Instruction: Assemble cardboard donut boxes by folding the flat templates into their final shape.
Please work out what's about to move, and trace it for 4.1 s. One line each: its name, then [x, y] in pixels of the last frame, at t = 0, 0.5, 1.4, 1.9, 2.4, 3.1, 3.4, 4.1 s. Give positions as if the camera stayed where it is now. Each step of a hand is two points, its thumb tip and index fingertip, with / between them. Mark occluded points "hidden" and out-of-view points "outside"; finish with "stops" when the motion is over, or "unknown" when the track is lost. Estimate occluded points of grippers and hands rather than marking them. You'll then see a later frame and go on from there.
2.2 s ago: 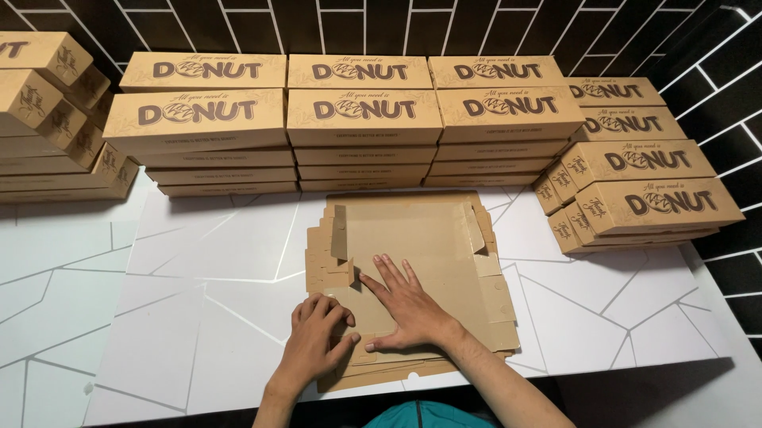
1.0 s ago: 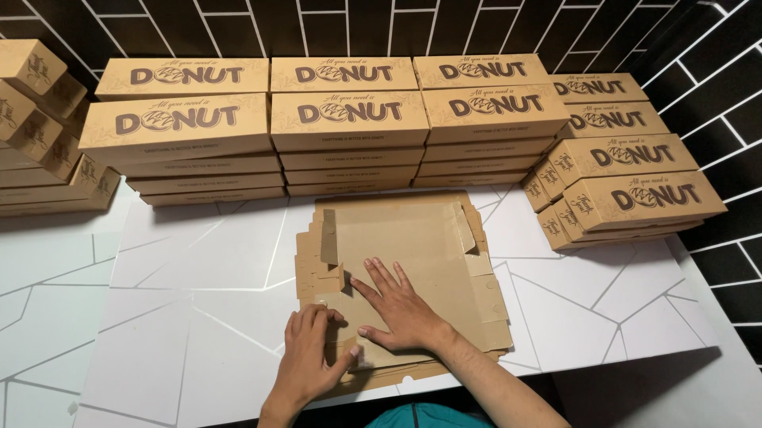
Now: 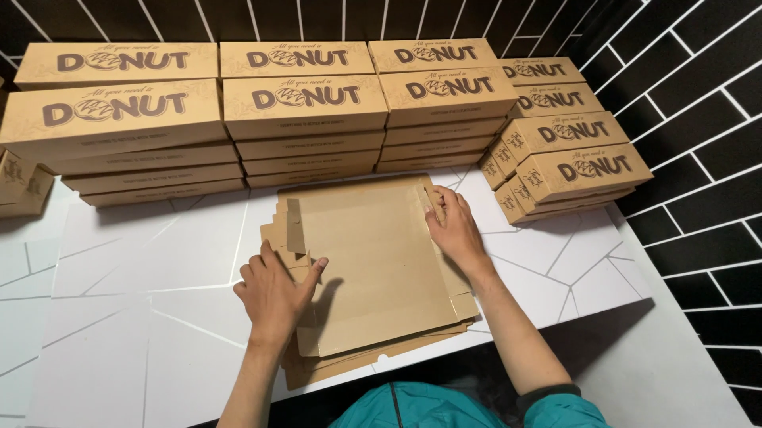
left hand: [324, 256]/[266, 248] [309, 267]/[271, 253] [317, 270]/[284, 246] [393, 253]/[379, 226] [391, 256]/[377, 231] [368, 253]/[339, 220] [305, 225]/[304, 183] [309, 225]/[306, 210]
right hand: [427, 212]/[434, 191] [442, 221]/[451, 204] [432, 229]/[446, 204] [381, 200]/[376, 178] [377, 204]/[371, 180] [378, 198]/[377, 187] [383, 201]/[376, 180] [404, 205]/[399, 196]

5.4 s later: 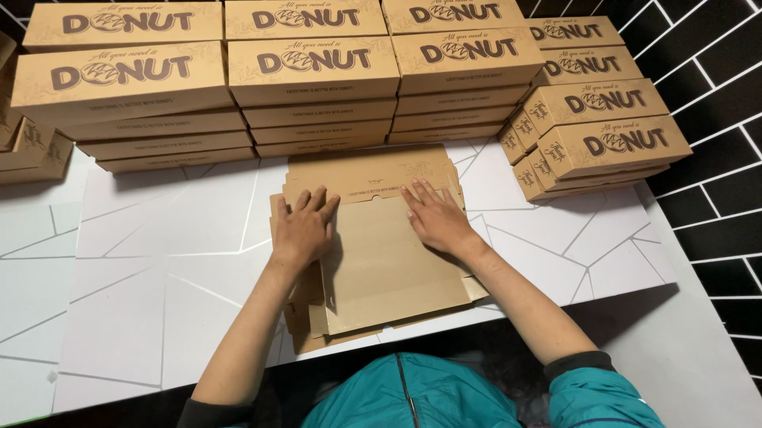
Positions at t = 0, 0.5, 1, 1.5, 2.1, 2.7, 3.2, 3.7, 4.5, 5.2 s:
flat cardboard donut box template: [388, 252] [385, 250] [387, 250] [387, 240] [378, 247] [376, 246] [378, 244] [384, 248] [376, 248] [384, 230]
left hand: [329, 223]/[338, 199] [324, 254]/[316, 202] [330, 234]/[331, 196] [330, 221]/[338, 206] [354, 244]/[331, 215] [349, 238]/[334, 208] [368, 240]/[366, 208] [333, 236]/[323, 212] [305, 270]/[294, 235] [385, 304]/[371, 258]
right hand: [408, 212]/[403, 192] [411, 187]/[408, 173] [408, 194]/[408, 174] [420, 207]/[409, 193] [401, 239]/[391, 208] [398, 226]/[399, 196] [376, 236]/[378, 203] [416, 227]/[431, 193] [408, 236]/[429, 196] [421, 175]/[421, 162]

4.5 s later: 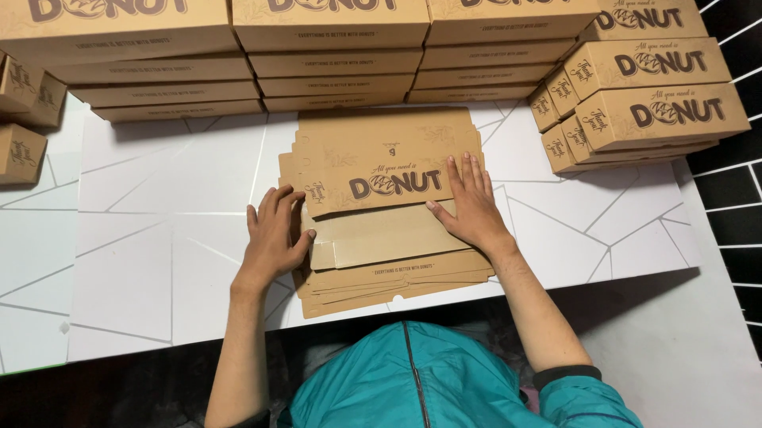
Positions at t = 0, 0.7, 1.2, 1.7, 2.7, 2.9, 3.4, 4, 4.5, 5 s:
flat cardboard donut box template: [389, 214] [400, 196] [389, 179] [393, 185] [385, 186] [388, 187] [391, 179] [388, 176] [382, 181] [383, 182]
left hand: [314, 234]/[302, 195] [397, 274]/[384, 225] [366, 238]/[364, 235] [356, 249]/[374, 219] [383, 269]/[375, 234] [347, 262]/[338, 227] [330, 223]/[326, 218] [341, 173]/[335, 161] [360, 211]/[361, 181] [381, 223]/[390, 192]
right hand: [425, 203]/[450, 160] [443, 136]/[445, 122] [419, 188]/[423, 180] [431, 230]/[423, 208] [418, 254]/[422, 214] [432, 251]/[431, 220] [451, 212]/[452, 204] [439, 169]/[430, 157] [425, 205]/[430, 174] [401, 219]/[400, 183]

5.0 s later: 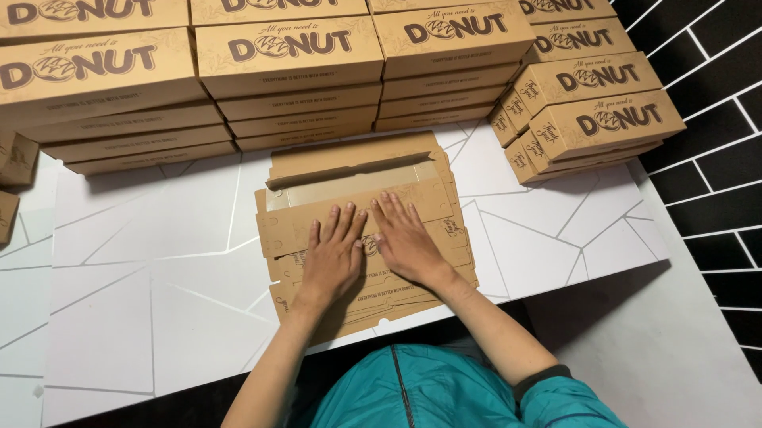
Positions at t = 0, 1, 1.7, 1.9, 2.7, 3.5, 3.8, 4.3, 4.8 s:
flat cardboard donut box template: [356, 204] [364, 208] [368, 247] stops
left hand: [358, 244]/[365, 214] [289, 249]/[268, 212] [306, 310]/[309, 328] [325, 310]/[319, 315] [415, 196]/[406, 173] [412, 200]/[401, 167] [411, 198]/[399, 167] [411, 199]/[394, 162] [418, 198]/[426, 182]
right hand: [377, 238]/[372, 204] [467, 203]/[472, 172] [460, 273]/[464, 284] [444, 288]/[447, 272] [456, 211]/[454, 190] [427, 171]/[432, 159] [420, 164]/[418, 154] [436, 180]/[433, 161] [429, 172]/[419, 154]

